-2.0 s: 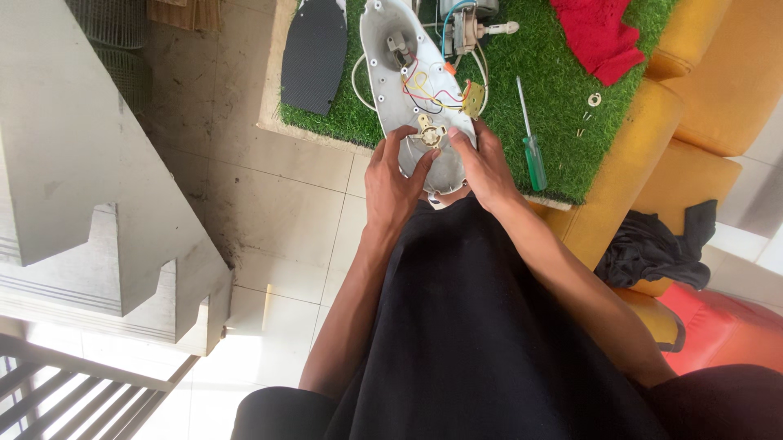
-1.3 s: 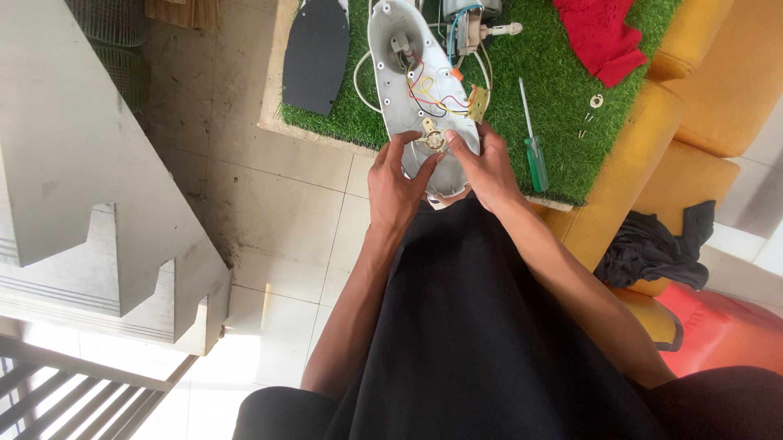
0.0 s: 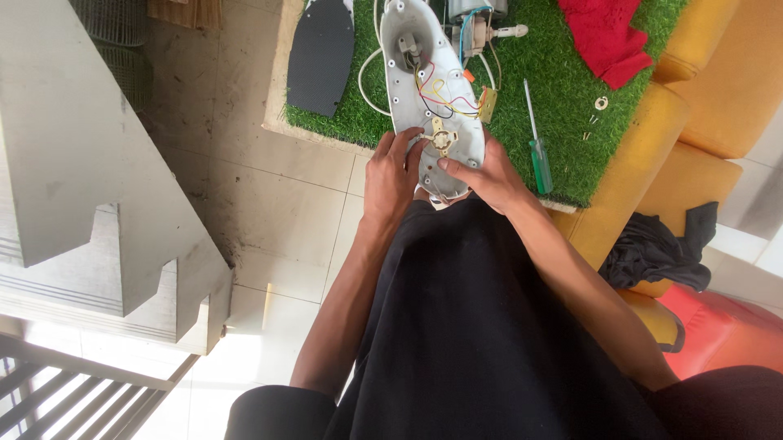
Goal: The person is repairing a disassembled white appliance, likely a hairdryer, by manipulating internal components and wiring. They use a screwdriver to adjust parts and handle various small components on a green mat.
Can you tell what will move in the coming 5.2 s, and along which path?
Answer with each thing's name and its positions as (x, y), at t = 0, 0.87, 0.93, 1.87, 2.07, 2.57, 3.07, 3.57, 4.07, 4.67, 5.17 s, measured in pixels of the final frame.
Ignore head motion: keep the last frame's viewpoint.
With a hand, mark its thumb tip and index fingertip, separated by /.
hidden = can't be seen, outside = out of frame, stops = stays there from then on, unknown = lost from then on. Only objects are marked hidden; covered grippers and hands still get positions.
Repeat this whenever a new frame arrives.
white plastic fan base housing: (431, 95) (428, 102) (428, 102) (430, 100) (431, 100) (416, 102) (398, 107) (388, 110) (433, 100) (430, 100) (446, 112)
cream pull switch with string: (440, 139) (441, 142) (441, 141) (441, 142) (441, 142) (431, 143) (420, 151) (421, 154) (436, 159) (395, 166) (413, 167)
round blue-grey knob: hidden hidden hidden hidden hidden hidden (429, 145) (436, 144) (442, 142) (442, 141) (460, 134)
yellow switch board with wires: (487, 104) (485, 105) (486, 105) (489, 104) (490, 104) (477, 110) (463, 124) (452, 132) (495, 106) (490, 106) (500, 104)
left hand: (423, 143)/(419, 127) (442, 161)/(427, 131) (440, 159)/(427, 133) (435, 150)/(426, 137) (435, 154)/(426, 135) (447, 153)/(422, 141) (432, 165)/(415, 144) (437, 169)/(410, 155) (446, 173)/(428, 154) (390, 176)/(405, 150) (411, 180)/(421, 139)
right hand: (441, 165)/(448, 126) (461, 136)/(440, 133) (461, 136)/(440, 130) (464, 136)/(443, 133) (463, 135)/(445, 129) (467, 131)/(443, 128) (449, 144)/(434, 138) (454, 152)/(443, 129) (468, 150)/(452, 150) (469, 146)/(459, 141) (484, 135)/(479, 131)

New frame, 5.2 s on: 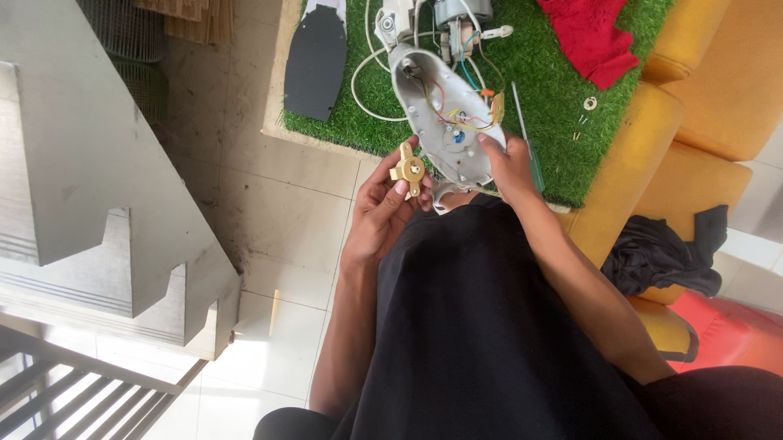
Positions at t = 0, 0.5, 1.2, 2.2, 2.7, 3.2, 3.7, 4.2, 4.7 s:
white plastic fan base housing: (445, 116) (454, 115) (453, 115) (453, 115) (453, 115) (453, 115) (453, 115) (387, 131) (405, 132)
cream pull switch with string: (409, 169) (413, 159) (486, 127) (605, 27) (586, 54) (582, 89) (566, 78) stops
yellow switch board with wires: (497, 108) (501, 107) (522, 104) (522, 104) (522, 104) (522, 104) (522, 104) (445, 129) (458, 131)
left hand: (403, 181)/(414, 142) (427, 175)/(422, 150) (503, 119)/(539, 116) (652, 25)/(619, 23) (611, 58)/(579, 53) (599, 72)/(602, 54) (442, 159)/(416, 132) (394, 168)/(399, 153) (403, 170)/(409, 149)
right hand: (483, 138)/(478, 135) (498, 143)/(504, 125) (513, 189)/(502, 184) (648, 155)/(632, 150) (644, 84)/(636, 78) (659, 49)/(672, 13) (521, 154)/(517, 127) (460, 157)/(452, 131) (447, 141)/(441, 129)

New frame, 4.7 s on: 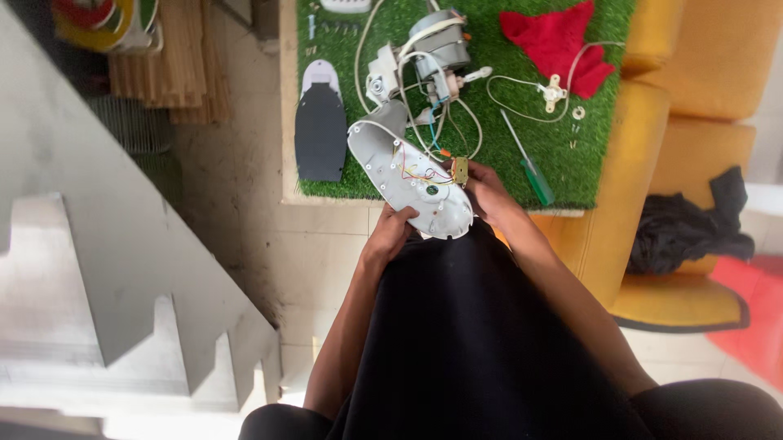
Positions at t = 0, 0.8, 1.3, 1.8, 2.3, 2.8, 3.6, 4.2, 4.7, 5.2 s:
white plastic fan base housing: (410, 175) (413, 179) (423, 174) (426, 167) (443, 168) (440, 154) (435, 165) (422, 170) (426, 171) (429, 174)
yellow switch board with wires: (459, 170) (478, 171) (481, 155) (480, 153) (495, 161) (462, 180) (502, 161) (477, 129) (444, 186) (486, 158)
left hand: (415, 212)/(416, 190) (425, 210)/(426, 191) (433, 200)/(432, 182) (432, 184)/(428, 169) (444, 198)/(423, 154) (447, 198)/(425, 147) (429, 202)/(416, 151) (409, 181)/(403, 161) (431, 186)/(417, 171) (409, 185)/(404, 168)
right hand: (451, 176)/(443, 165) (544, 146)/(563, 127) (497, 201)/(498, 172) (474, 217)/(464, 178) (505, 164)/(500, 128) (468, 173)/(470, 166) (516, 153)/(514, 139) (494, 151)/(477, 126) (445, 211)/(446, 198) (471, 187)/(466, 198)

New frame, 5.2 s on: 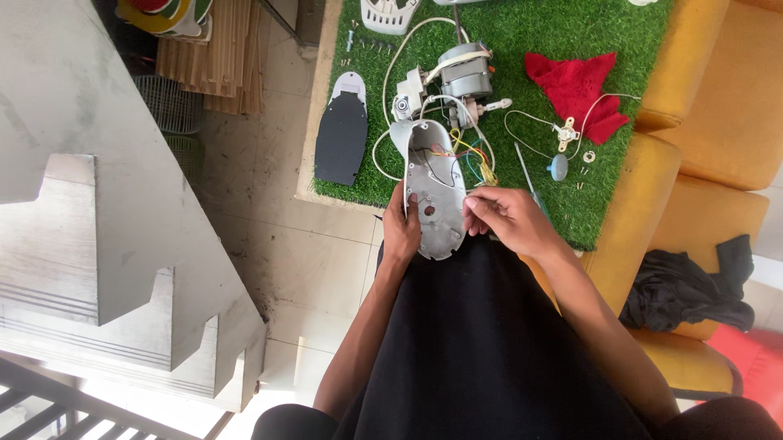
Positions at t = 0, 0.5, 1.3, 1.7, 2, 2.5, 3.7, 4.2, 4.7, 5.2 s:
white plastic fan base housing: (433, 187) (429, 191) (430, 190) (434, 186) (435, 187) (429, 185) (376, 205) (354, 202) (347, 204) (360, 225)
yellow switch board with wires: (487, 176) (481, 170) (486, 143) (488, 130) hidden hidden (422, 215) (405, 217) (389, 220) (353, 201)
white power cord with plug: (477, 134) (477, 134) (477, 134) (477, 134) (477, 134) (459, 141) (429, 142) (429, 142) (430, 150) (440, 153)
left hand: (412, 193)/(410, 177) (408, 198)/(410, 184) (410, 204)/(408, 182) (412, 198)/(409, 174) (415, 203)/(411, 173) (411, 206)/(405, 170) (349, 205)/(353, 183) (333, 203)/(341, 191) (328, 204)/(337, 198) (331, 223)/(340, 196)
right hand: (470, 204)/(463, 214) (452, 201)/(452, 194) (494, 192)/(483, 181) (465, 210)/(483, 140) (455, 203)/(462, 126) (460, 179)/(471, 169) (432, 205)/(418, 165) (438, 180)/(424, 166) (437, 181)/(439, 175) (412, 192)/(414, 182)

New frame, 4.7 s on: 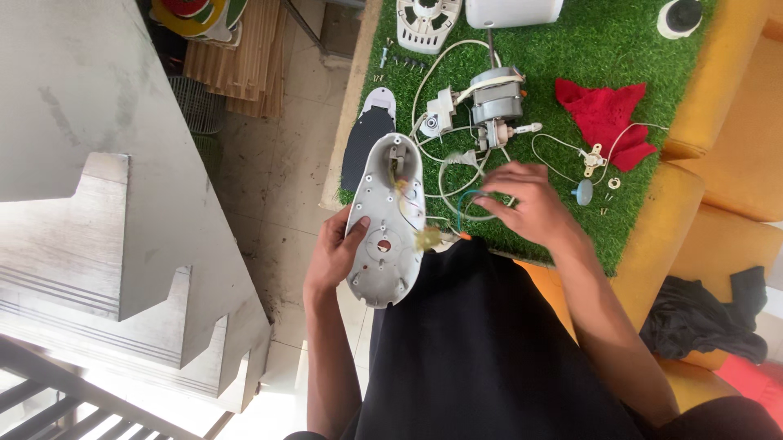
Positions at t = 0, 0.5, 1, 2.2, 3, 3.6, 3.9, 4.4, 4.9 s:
white plastic fan base housing: (387, 220) (404, 243) (403, 253) (386, 184) (400, 160) (403, 157) (409, 157) (433, 171) (449, 160)
grey metal fan motor: (497, 98) (497, 98) (497, 98) (497, 98) (491, 107) (487, 108) (502, 110) (574, 146) (604, 175)
yellow switch board with wires: (427, 237) (406, 222) (409, 212) (393, 166) (410, 165) (422, 175) (428, 180) (439, 188) (452, 182)
white power cord with plug: (471, 171) (492, 180) (493, 172) (477, 182) stops
left hand: (368, 219)/(376, 213) (376, 240)/(384, 213) (377, 248)/(385, 230) (371, 195)/(371, 174) (377, 192)/(384, 158) (383, 199)/(385, 164) (379, 199)/(391, 163) (385, 195)/(407, 171) (394, 183)/(422, 159)
right hand: (477, 202)/(479, 197) (467, 217)/(467, 206) (466, 193)/(478, 197) (518, 198)/(524, 180) (471, 138)/(520, 103) (463, 122)/(521, 85) (484, 124)/(525, 91) (553, 163)/(604, 127) (583, 182)/(638, 162)

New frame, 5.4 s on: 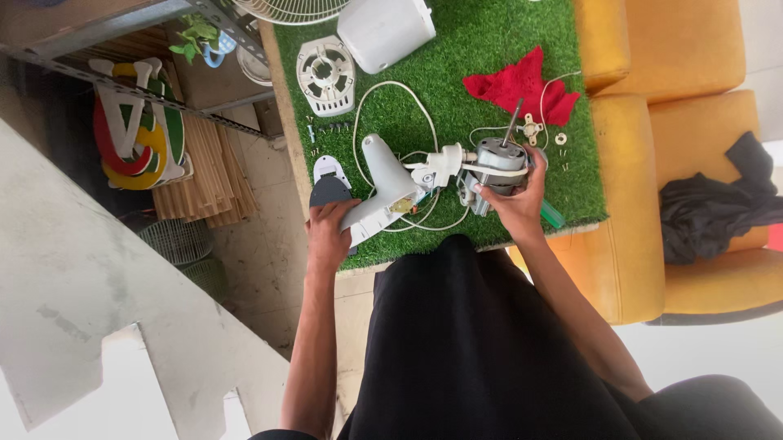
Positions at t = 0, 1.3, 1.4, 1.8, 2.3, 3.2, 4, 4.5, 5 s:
white plastic fan base housing: (388, 193) (381, 152) stops
grey metal fan motor: (499, 167) (495, 208) (494, 206) (486, 208) (484, 209) (482, 219) (477, 211) (461, 219) (437, 218)
left hand: (344, 223)/(359, 202) (334, 112)/(373, 88) (337, 120)/(375, 85) (438, 223)/(439, 179) (446, 221)/(442, 191) (460, 239)/(450, 200) (495, 243)/(457, 189) (485, 245)/(442, 194) (391, 232)/(418, 197)
right hand: (477, 188)/(523, 145) (478, 236)/(508, 180) (476, 236)/(507, 180) (469, 238)/(497, 183) (475, 244)/(492, 171) (483, 238)/(490, 198) (502, 232)/(507, 179) (518, 234)/(511, 193) (516, 229)/(501, 197)

